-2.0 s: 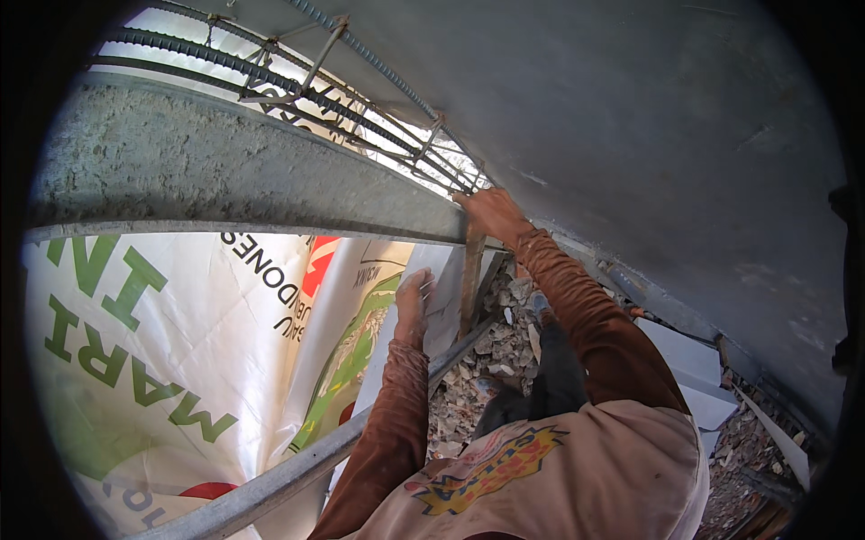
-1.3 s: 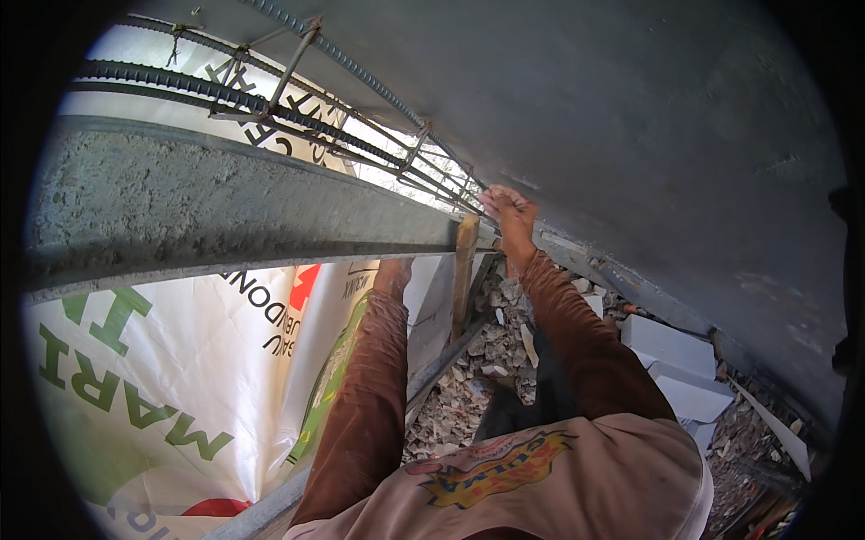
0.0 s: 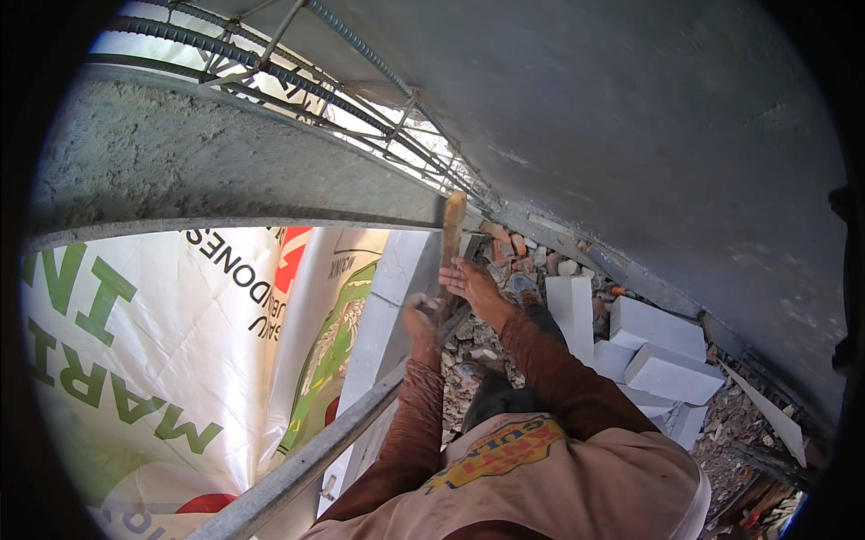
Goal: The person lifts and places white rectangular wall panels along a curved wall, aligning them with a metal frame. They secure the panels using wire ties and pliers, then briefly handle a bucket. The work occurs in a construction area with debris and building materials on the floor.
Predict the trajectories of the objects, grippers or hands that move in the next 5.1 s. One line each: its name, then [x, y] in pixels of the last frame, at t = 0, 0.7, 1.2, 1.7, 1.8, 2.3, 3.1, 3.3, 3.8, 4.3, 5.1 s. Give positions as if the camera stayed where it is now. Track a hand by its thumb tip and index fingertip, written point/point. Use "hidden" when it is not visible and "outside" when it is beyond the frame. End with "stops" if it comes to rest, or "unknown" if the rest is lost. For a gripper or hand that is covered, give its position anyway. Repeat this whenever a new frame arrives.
left hand: [416, 295]/[422, 296] [456, 298]/[450, 288] [435, 235]/[430, 234] [426, 215]/[425, 216] [423, 210]/[423, 210] [403, 199]/[407, 195] [401, 199]/[404, 193] [407, 201]/[411, 198] [445, 305]/[440, 291] [475, 411]/[475, 398] [447, 341]/[446, 327]
right hand: [463, 261]/[456, 264] [526, 187]/[528, 183] [524, 177]/[530, 177] [510, 168]/[516, 169] [511, 168]/[516, 169] [519, 163]/[528, 167] [529, 163]/[538, 170] [534, 176]/[543, 184] [521, 206]/[527, 206] [511, 197]/[513, 192] [521, 200]/[523, 191]

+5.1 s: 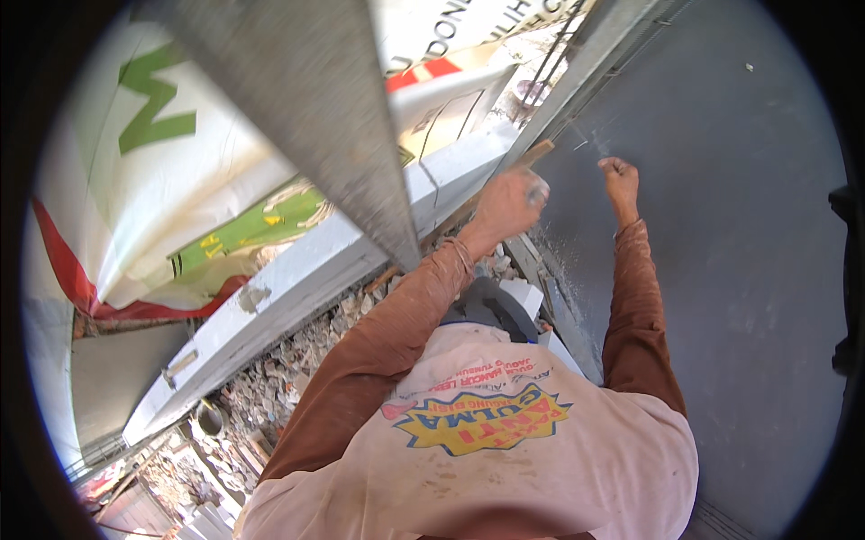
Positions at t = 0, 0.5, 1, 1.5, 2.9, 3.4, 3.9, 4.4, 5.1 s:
thin tie wire: [580, 136] [580, 136] [580, 136] [580, 136] [580, 136] hidden hidden hidden [509, 136]
left hand: [540, 196]/[539, 189] [512, 109]/[509, 118] [517, 103]/[517, 111] [529, 98]/[529, 106] [513, 122]/[502, 122] [515, 150]/[507, 142] [534, 101]/[519, 93] [571, 80]/[549, 65] [474, 153]/[471, 156]
right hand: [605, 163]/[603, 163] [612, 163]/[607, 162] [611, 162]/[607, 159] [606, 171]/[602, 169] [595, 179]/[594, 180] [548, 174]/[543, 176] [549, 176]/[545, 178] [538, 171]/[535, 171] [491, 137]/[487, 139]

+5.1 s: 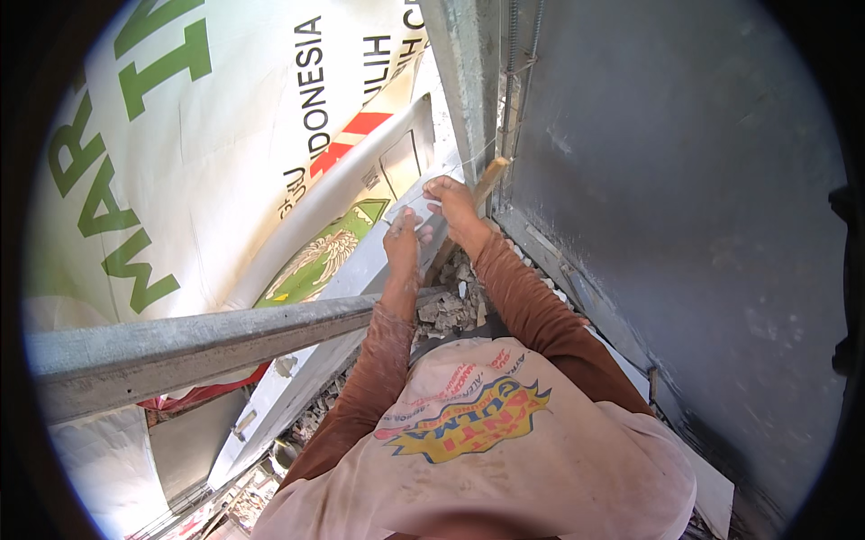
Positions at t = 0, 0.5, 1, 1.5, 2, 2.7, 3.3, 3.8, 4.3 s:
thin tie wire: [453, 171] [458, 175] [457, 192] [442, 226] [416, 160] [502, 118] [474, 104] hidden hidden
left hand: [412, 212]/[416, 211] [416, 208]/[420, 207] [429, 245]/[441, 238] [427, 240]/[439, 231] [357, 154]/[374, 151] [418, 84]/[419, 77] [445, 81]/[457, 84] [470, 73]/[475, 80] [466, 210]/[465, 211]
right hand: [430, 184]/[426, 187] [431, 192]/[428, 196] [446, 200]/[445, 209] [452, 197]/[451, 205] [426, 184]/[422, 189] [523, 121]/[516, 122] [481, 91]/[465, 98] [512, 90]/[504, 95] [524, 102]/[521, 104]

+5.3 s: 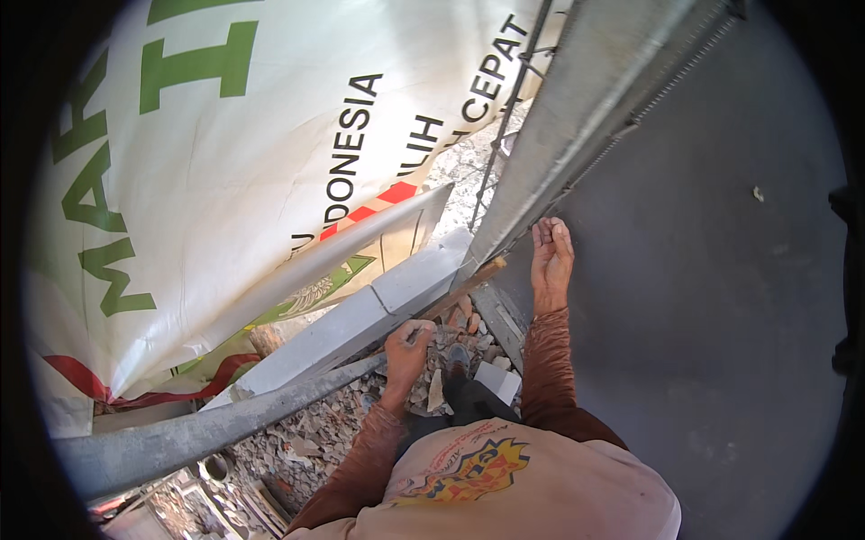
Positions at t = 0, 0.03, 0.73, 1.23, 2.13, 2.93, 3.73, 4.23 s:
thin tie wire: hidden hidden hidden [476, 256] [457, 283] [451, 282] [478, 254] [505, 241]
left hand: [429, 327]/[432, 327] [428, 328]/[431, 328] [451, 223]/[438, 235] [455, 222]/[461, 228] [412, 281]/[406, 278] [437, 292]/[437, 277] [435, 199]/[439, 196] [474, 190]/[469, 181]
right hand: [554, 226]/[552, 217] [557, 230]/[555, 221] [516, 241]/[510, 241] [491, 250]/[485, 250] [486, 301]/[486, 294] [461, 294]/[460, 289] [503, 280]/[502, 267] [529, 253]/[524, 245]

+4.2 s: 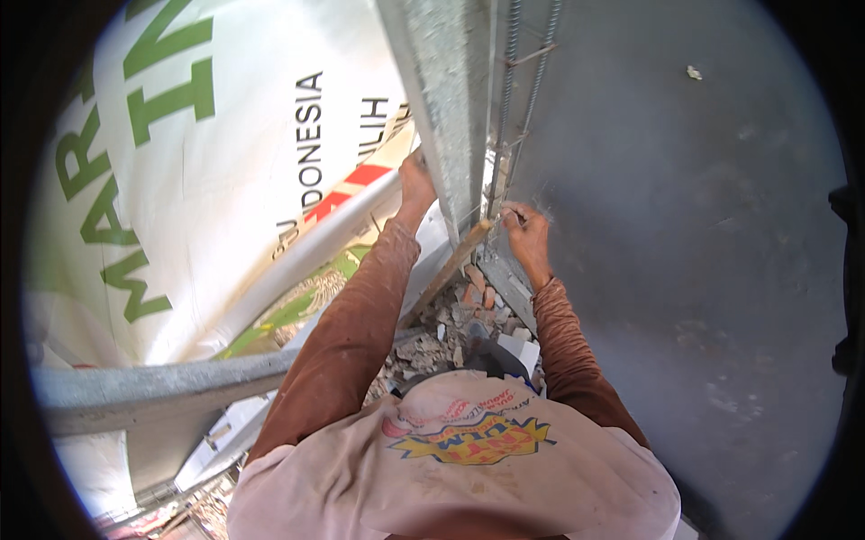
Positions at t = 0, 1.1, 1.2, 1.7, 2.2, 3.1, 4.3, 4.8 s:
thin tie wire: [484, 205] hidden hidden hidden hidden [475, 206] [491, 187] hidden
left hand: [445, 161]/[440, 154] [532, 152]/[531, 147] [533, 152]/[533, 148] [532, 151]/[534, 148] [488, 135]/[492, 133] [426, 228]/[424, 224] [477, 221]/[469, 202] [519, 229]/[515, 206]
right hand: [509, 213]/[505, 207] [458, 155]/[452, 159] [466, 158]/[459, 161] [468, 161]/[461, 169] [462, 187]/[464, 176] [492, 200]/[488, 194] [495, 185]/[497, 172] [491, 174]/[498, 177]

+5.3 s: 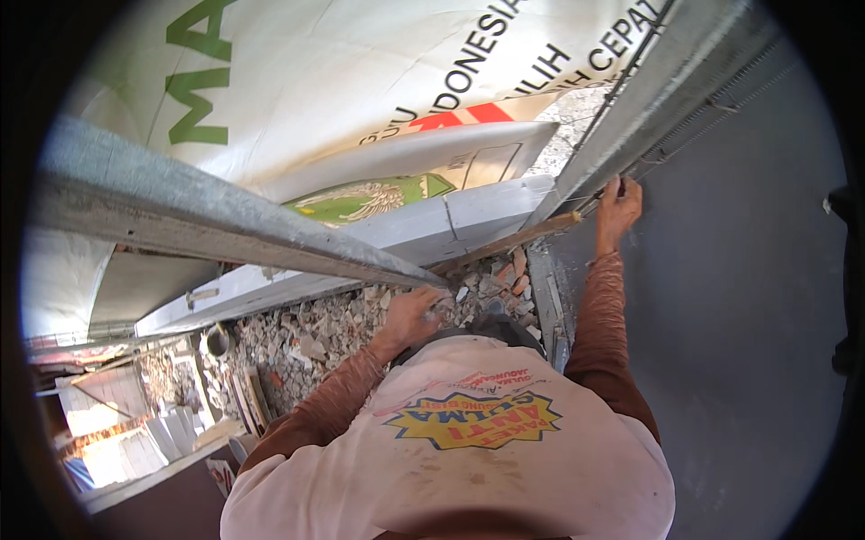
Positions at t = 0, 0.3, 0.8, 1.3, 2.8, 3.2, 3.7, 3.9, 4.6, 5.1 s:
left hand: [441, 311]/[444, 296] [377, 302]/[375, 297] [351, 303]/[351, 301] [329, 389]/[331, 391] [259, 472]/[262, 471] [242, 483]/[242, 489] [246, 487]/[243, 489] [243, 487]/[241, 490] [236, 488]/[245, 493] [234, 486]/[244, 479]
right hand: [613, 176]/[621, 177] [617, 188]/[627, 185] [551, 254]/[553, 254] [486, 315]/[492, 311] [381, 390]/[383, 390] [287, 373]/[291, 370] [251, 379]/[255, 375] [253, 377]/[258, 374] [254, 380]/[259, 376] [263, 396]/[273, 384]

